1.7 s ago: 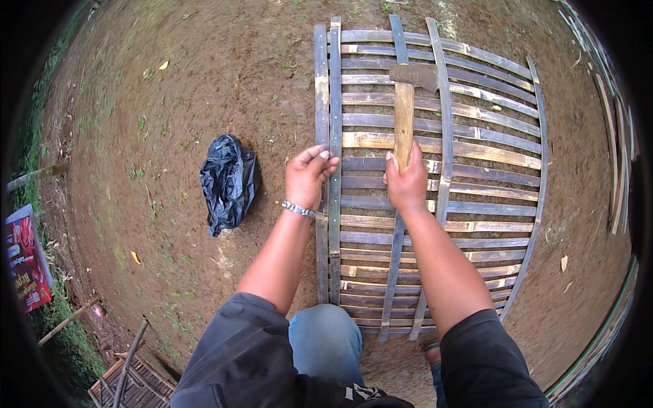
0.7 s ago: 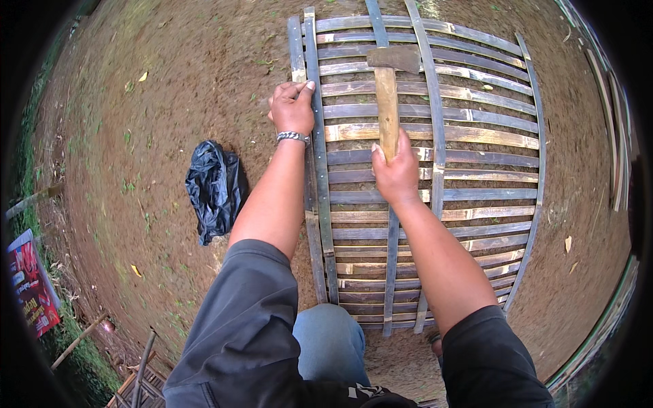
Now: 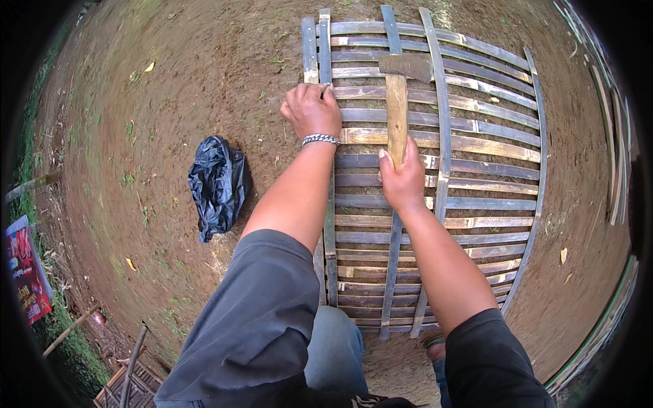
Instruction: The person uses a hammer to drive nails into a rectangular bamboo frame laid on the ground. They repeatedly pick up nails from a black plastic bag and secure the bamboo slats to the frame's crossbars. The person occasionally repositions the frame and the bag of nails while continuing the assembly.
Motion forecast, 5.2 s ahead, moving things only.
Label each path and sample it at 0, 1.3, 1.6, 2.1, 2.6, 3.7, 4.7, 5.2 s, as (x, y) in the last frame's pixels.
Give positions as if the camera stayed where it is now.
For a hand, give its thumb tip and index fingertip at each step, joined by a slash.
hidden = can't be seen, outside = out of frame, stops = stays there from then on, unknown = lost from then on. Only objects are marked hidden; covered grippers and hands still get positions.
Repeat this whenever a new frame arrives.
wooden-handled hatchet used as a hammer: (397, 103) (354, 97) (354, 95) (359, 85) (354, 80) (369, 68) (389, 81) (385, 80)
left hand: (329, 89)/(326, 89) (331, 94)/(328, 91) (330, 94)/(328, 91) (333, 92)/(330, 91) (314, 101)/(287, 91) (314, 99)/(290, 88) (339, 101)/(340, 99) (347, 102)/(346, 95)
right hand: (382, 154)/(402, 133) (379, 145)/(379, 116) (378, 144)/(379, 115) (378, 136)/(381, 106) (378, 133)/(379, 100) (384, 126)/(389, 93) (380, 128)/(395, 108) (380, 127)/(395, 104)

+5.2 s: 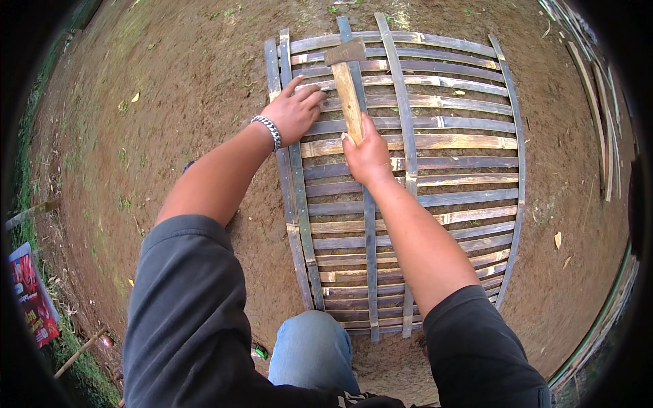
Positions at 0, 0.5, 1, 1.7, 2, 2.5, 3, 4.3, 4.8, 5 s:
wooden-handled hatchet used as a hammer: (347, 90) (352, 88) (354, 90) (353, 89) (351, 90) (339, 91) (330, 103) (318, 105) (317, 97) (315, 105)
small metal nail: hidden (285, 145) (278, 111) (287, 103) (286, 104) hidden hidden (297, 107) stops
left hand: (313, 116)/(313, 109) (285, 147)/(284, 142) (277, 116)/(276, 113) (293, 105)/(289, 106) (292, 104)/(287, 105) (281, 106)/(276, 108) (285, 113)/(280, 114) (299, 111)/(295, 110) stops
right hand: (346, 136)/(359, 112) (350, 136)/(363, 115) (350, 136)/(362, 115) (350, 136)/(363, 116) (347, 138)/(361, 118) (339, 139)/(348, 119) (338, 147)/(351, 120) (342, 151)/(338, 120) stops

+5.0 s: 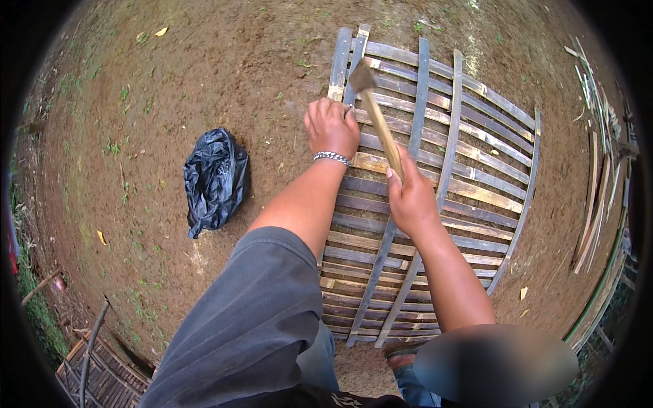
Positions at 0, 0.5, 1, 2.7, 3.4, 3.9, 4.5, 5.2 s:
wooden-handled hatchet used as a hammer: (377, 118) (379, 121) (376, 126) (406, 113) (404, 122) (387, 129) (381, 135) (402, 307)
left hand: (348, 111)/(345, 109) (350, 112)/(346, 110) (349, 113)/(346, 111) (331, 109)/(309, 91) unknown
right hand: (390, 173)/(397, 141) (394, 176)/(400, 144) (393, 179)/(398, 148) (395, 171)/(404, 140) (389, 176)/(397, 145) (390, 178)/(400, 148) (394, 187)/(401, 156) (388, 341)/(397, 327)

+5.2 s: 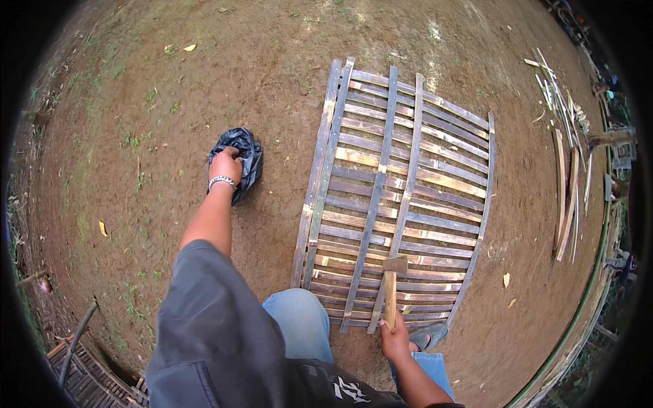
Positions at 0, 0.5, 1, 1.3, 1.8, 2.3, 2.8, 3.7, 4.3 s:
wooden-handled hatchet used as a hammer: (391, 292) (392, 292) (392, 288) (388, 288) (390, 300) (381, 292) (390, 226) (357, 110) (361, 101)
small metal nail: hidden hidden (224, 149) (291, 136) (333, 99) (330, 98) (335, 102) (339, 105) (340, 104)
left hand: (238, 158)/(236, 155) (239, 171)/(239, 168) (230, 149)/(228, 151) (298, 136)/(295, 132) (337, 101)/(330, 99) (334, 100)/(328, 99) (338, 104)/(332, 94) stops
right hand: (381, 324)/(388, 313) (381, 325)/(387, 312) (380, 322)/(386, 309) (376, 322)/(382, 308) (375, 331)/(382, 319) (366, 325)/(373, 312) (380, 261)/(389, 246) (372, 145)/(375, 126) (374, 139)/(376, 119)

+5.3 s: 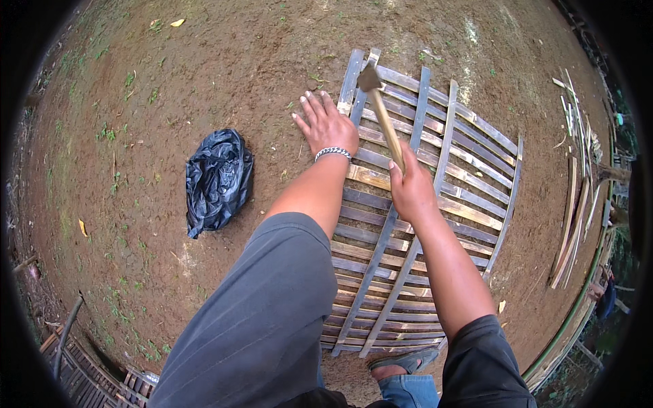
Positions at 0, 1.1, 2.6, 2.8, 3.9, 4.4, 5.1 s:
wooden-handled hatchet used as a hammer: (383, 117) (378, 130) (403, 330) (389, 328) (398, 322) (401, 326) (411, 222)
small metal nail: hidden hidden hidden hidden (287, 121) (350, 87) (357, 92)
left hand: (339, 114)/(319, 92) (342, 116)/(324, 95) (234, 160)/(231, 153) (227, 178)/(226, 173) (300, 123)/(295, 115) (357, 89)/(352, 87) (359, 95)/(357, 92)
right hand: (394, 166)/(399, 141) (387, 170)/(395, 146) (388, 361)/(397, 349) (376, 362)/(384, 350) (379, 356)/(388, 343) (380, 357)/(388, 346) (390, 265)/(399, 246)

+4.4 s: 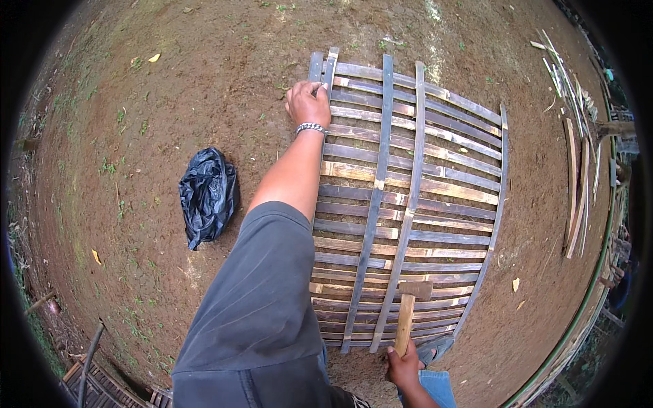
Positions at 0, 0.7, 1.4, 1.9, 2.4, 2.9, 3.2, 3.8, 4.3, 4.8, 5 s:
wooden-handled hatchet used as a hammer: (406, 316) (394, 208) (343, 103) (354, 96) (355, 94) (352, 78) (355, 75) (350, 98) (384, 71) (412, 237) (404, 317)
left hand: (323, 89)/(319, 88) (326, 94)/(325, 92) (327, 96)/(326, 95) (328, 96)/(326, 96) (328, 97)/(327, 96) (311, 96)/(292, 81) (313, 97)/(292, 81) (314, 94)/(292, 77) (312, 98)/(291, 80) (308, 103)/(294, 84) (244, 161)/(236, 152)
right hand: (388, 349)/(395, 338) (377, 254)/(386, 234) (359, 142)/(362, 117) (364, 142)/(368, 117) (365, 141)/(369, 115) (364, 127)/(368, 96) (367, 127)/(370, 95) (371, 136)/(374, 109) (369, 127)/(375, 99) (408, 283)/(420, 261) (396, 351)/(402, 339)

